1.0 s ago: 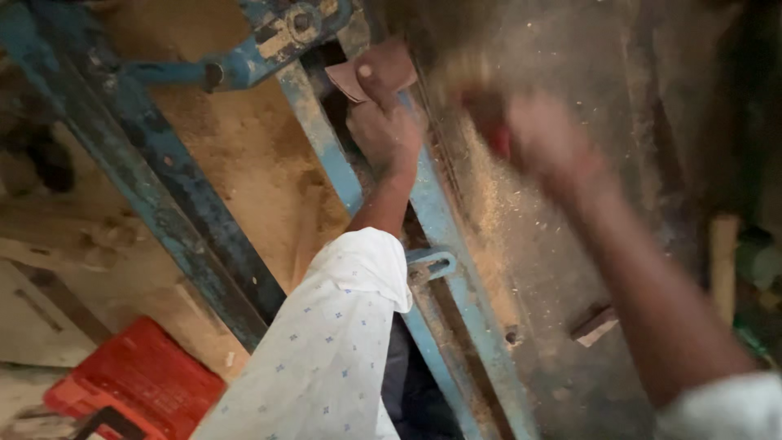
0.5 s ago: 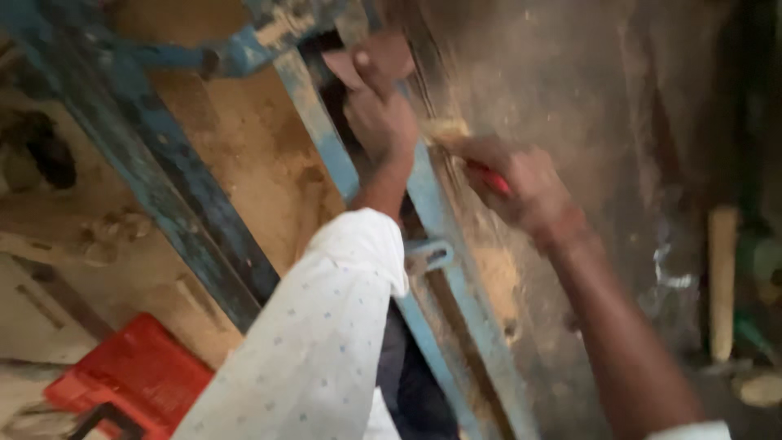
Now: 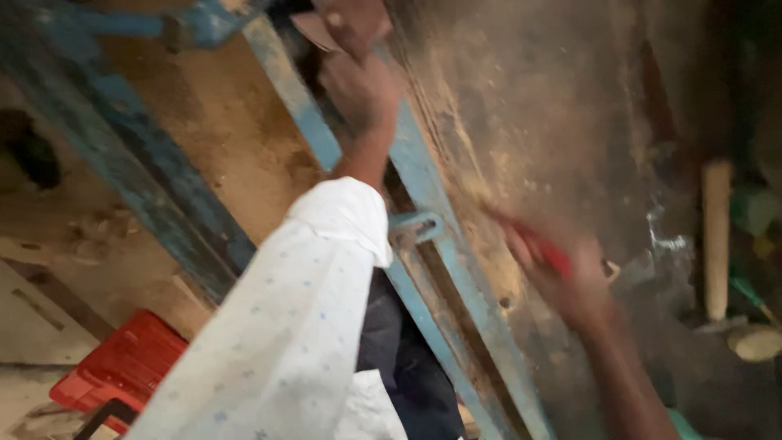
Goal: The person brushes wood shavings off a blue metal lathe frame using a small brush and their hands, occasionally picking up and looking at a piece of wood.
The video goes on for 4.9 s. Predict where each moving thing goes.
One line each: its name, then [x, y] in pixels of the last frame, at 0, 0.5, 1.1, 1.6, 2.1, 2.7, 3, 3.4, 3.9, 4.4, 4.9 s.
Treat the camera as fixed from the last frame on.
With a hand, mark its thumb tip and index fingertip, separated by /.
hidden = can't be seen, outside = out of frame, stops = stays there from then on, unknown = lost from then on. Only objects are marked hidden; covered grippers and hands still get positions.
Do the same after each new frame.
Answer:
small red-handled brush: [513, 227] [556, 329] [586, 261] [586, 330] [589, 342] [572, 304] [564, 297] [567, 342] [567, 357] [587, 342] [594, 398]
reddish-brown sandpaper sheet: [342, 23] [347, 18] [499, 133] [522, 197] [520, 197] [528, 197] [529, 192] [525, 196] [525, 195] [535, 193] [538, 196]
left hand: [338, 27]/[373, 71] [344, 23]/[366, 68] [524, 140]/[501, 93] [531, 200]/[530, 173] [529, 201]/[524, 173] [537, 202]/[536, 173] [537, 198]/[533, 174] [531, 198]/[530, 169] [536, 194]/[530, 165] [546, 196]/[543, 170] [548, 205]/[536, 180]
right hand: [514, 247]/[513, 228] [561, 332]/[546, 315] [581, 274]/[578, 251] [583, 344]/[577, 316] [583, 350]/[575, 327] [565, 304]/[563, 295] [556, 297]/[544, 295] [562, 351]/[554, 343] [563, 364]/[565, 348] [580, 334]/[580, 328] [589, 393]/[585, 384]

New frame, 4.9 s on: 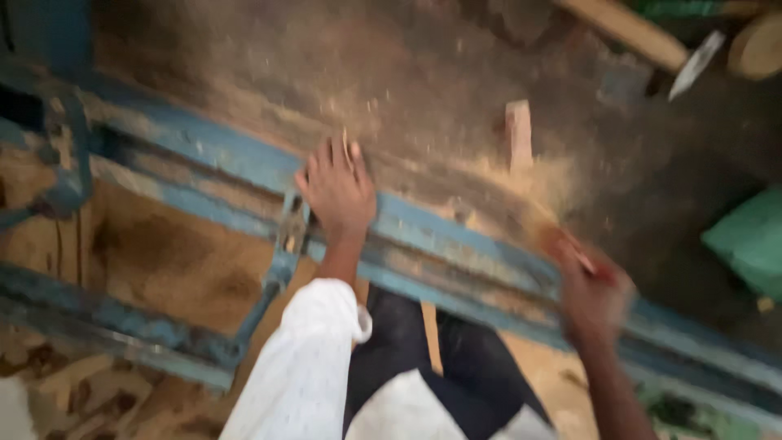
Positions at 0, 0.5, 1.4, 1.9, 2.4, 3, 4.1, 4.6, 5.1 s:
small red-handled brush: [562, 244] [585, 245] [608, 182] [538, 200] [587, 253] [632, 250] [721, 345] [677, 305] [695, 306]
reddish-brown sandpaper sheet: [347, 147] [357, 144] [467, 134] [466, 169] [466, 171] [465, 175] [470, 176] [483, 172] [483, 175]
folded pinkish sandpaper strip: [519, 134] [519, 134] [471, 143] [469, 173] [474, 179] [469, 181] [470, 178] [480, 174] [479, 179]
left hand: [352, 148]/[341, 136] [368, 153]/[354, 142] [471, 151]/[467, 127] [476, 170]/[470, 158] [482, 182]/[473, 161] [479, 182]/[466, 170] [484, 179]/[471, 166] [496, 177]/[483, 161] [496, 180]/[482, 169]
right hand: [552, 244]/[549, 238] [581, 253]/[574, 247] [610, 205]/[607, 192] [547, 220]/[548, 209] [600, 284]/[596, 263] [629, 273]/[629, 255] [713, 340]/[712, 328] [678, 313]/[671, 298] [694, 300]/[689, 295]

